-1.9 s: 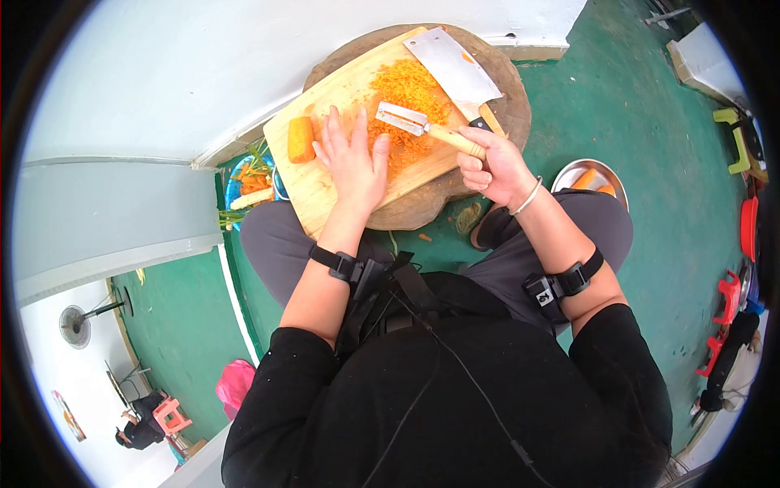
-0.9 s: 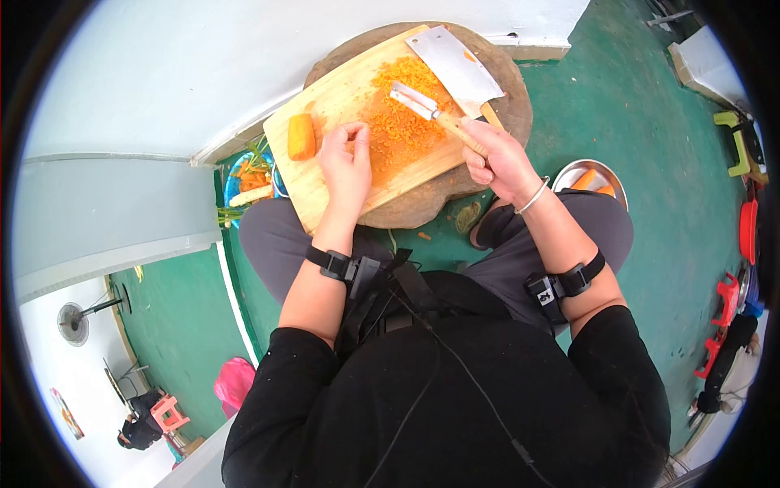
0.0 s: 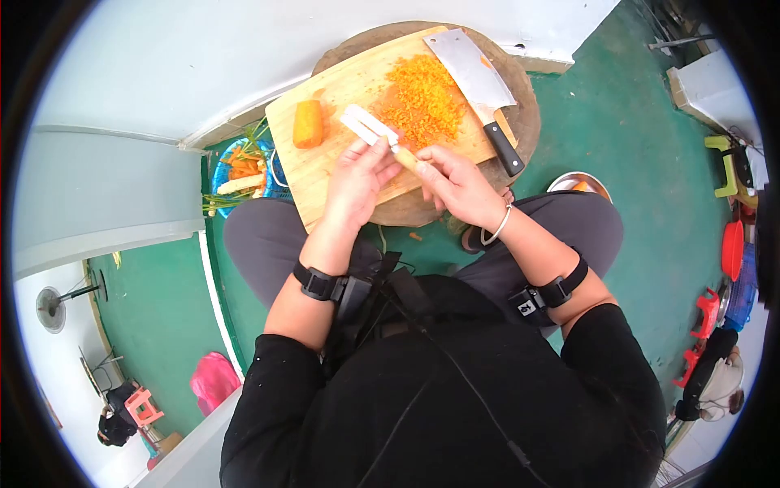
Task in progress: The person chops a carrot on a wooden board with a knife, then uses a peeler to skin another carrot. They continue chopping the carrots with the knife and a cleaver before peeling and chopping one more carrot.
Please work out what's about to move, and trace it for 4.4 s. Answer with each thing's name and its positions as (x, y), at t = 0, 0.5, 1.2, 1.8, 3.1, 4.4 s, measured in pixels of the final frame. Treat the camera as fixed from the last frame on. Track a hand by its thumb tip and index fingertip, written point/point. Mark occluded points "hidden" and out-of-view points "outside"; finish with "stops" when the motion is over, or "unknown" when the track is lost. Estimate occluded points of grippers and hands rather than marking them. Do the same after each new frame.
wooden-handled peeler knife: (395, 148) (269, 144) (247, 156) (246, 165) (257, 165) (266, 159)
black-handled cleaver: (474, 81) (467, 71) (365, 170) (422, 82) (431, 150) (384, 99)
pile of diced carrot: (423, 99) (423, 99) (423, 99) (412, 103) (405, 89) (405, 89)
left hand: (376, 135)/(387, 128) (250, 143)/(260, 130) (226, 158)/(235, 145) (227, 165)/(234, 152) (237, 161)/(246, 150) (245, 153)/(254, 142)
right hand: (428, 156)/(421, 159) (487, 125)/(488, 91) (408, 219)/(402, 206) (455, 129)/(454, 116) (484, 174)/(496, 170) (411, 142)/(413, 146)

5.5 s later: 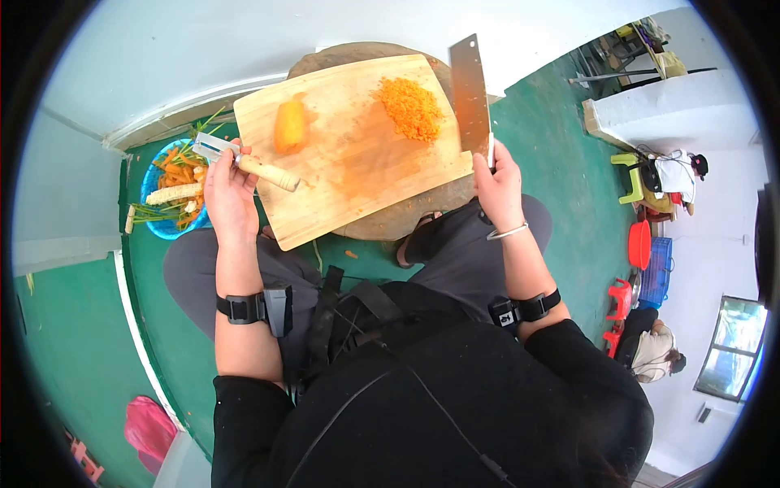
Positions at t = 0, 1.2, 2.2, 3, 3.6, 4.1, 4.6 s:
wooden-handled peeler knife: (244, 162) (248, 160) (290, 170) (413, 143) (374, 141) (388, 164) (416, 192)
black-handled cleaver: (472, 102) (435, 104) (426, 87) (459, 124) stops
thick peeled carrot chunk: (290, 126) (290, 126) (290, 126) (290, 126) (335, 173) (364, 189) (369, 186)
left hand: (223, 152)/(231, 141) (228, 148)/(238, 137) (272, 155)/(281, 145) (353, 135)/(346, 124) (339, 186)/(325, 149) (365, 203)/(362, 177) (369, 197)/(369, 189)
right hand: (472, 157)/(471, 140) (459, 154)/(453, 130) (441, 129)/(442, 109) (414, 167)/(410, 138) (381, 163)/(380, 130) (403, 185)/(404, 177) (431, 213)/(434, 195)

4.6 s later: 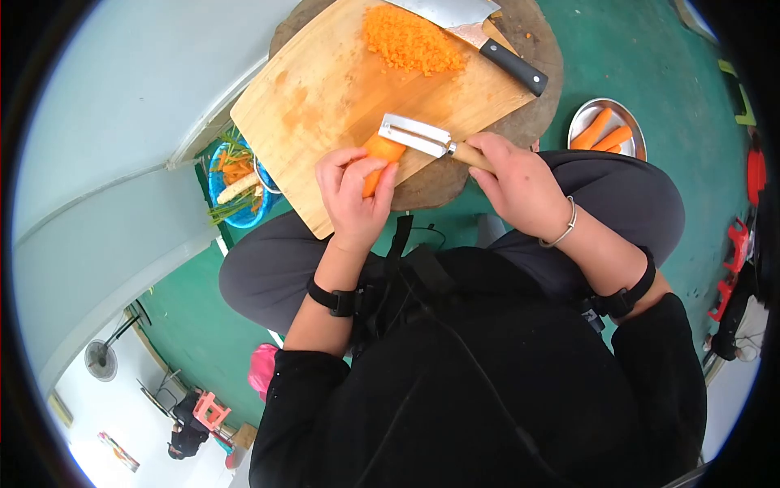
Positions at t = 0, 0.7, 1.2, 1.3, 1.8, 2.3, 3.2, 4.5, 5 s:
wooden-handled peeler knife: (447, 148) (435, 172) (436, 170) (436, 170) (432, 168) (424, 161) (419, 156) (424, 154) (425, 154)
left hand: (390, 167)/(380, 163) (396, 165)/(390, 156) (394, 165)/(390, 153) (394, 164)/(390, 153) (396, 163)/(384, 152) (398, 165)/(382, 154) (396, 162)/(381, 151) stops
right hand: (474, 172)/(474, 147) (449, 193)/(465, 187) (450, 191)/(468, 184) (450, 191)/(468, 185) (444, 187)/(465, 184) (435, 182)/(458, 175) (432, 178)/(456, 170) (432, 171)/(454, 172) (432, 169)/(452, 175)

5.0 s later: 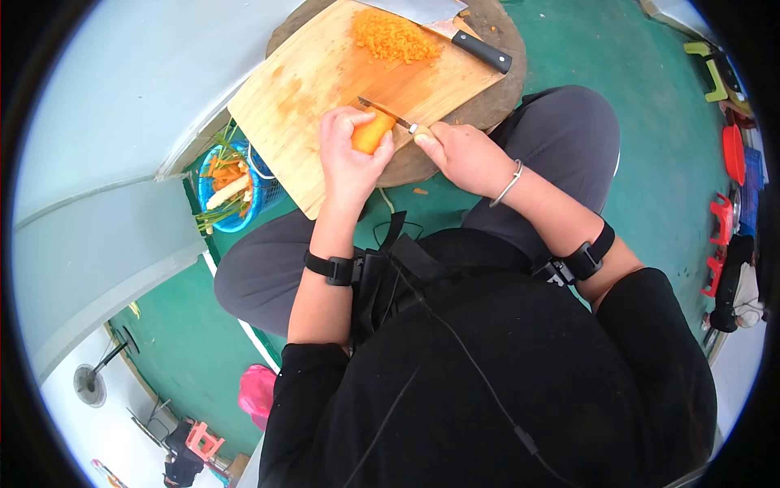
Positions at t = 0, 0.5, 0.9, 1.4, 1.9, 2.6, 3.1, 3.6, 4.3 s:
wooden-handled peeler knife: (409, 127) (413, 128) (415, 133) (422, 127) (443, 100) (444, 120) (431, 126) stops
thick peeled carrot chunk: (373, 131) (373, 130) (371, 130) (341, 129) (279, 108) stops
round carrot slice: hidden hidden (384, 108) (389, 60) (389, 60) (391, 125) (395, 120) (394, 114) hidden
left hand: (386, 134)/(369, 119) (385, 135)/(369, 118) (385, 137)/(367, 118) (350, 130)/(336, 109) (364, 80)/(345, 56) (398, 140)/(383, 118) (404, 136)/(396, 125) (406, 128)/(399, 120) (404, 126)/(400, 119)
right hand: (417, 137)/(435, 148) (417, 140)/(436, 147) (419, 144)/(440, 159) (431, 130)/(446, 158) (449, 107)/(454, 140) (453, 133)/(465, 145) (441, 139)/(459, 140) stops

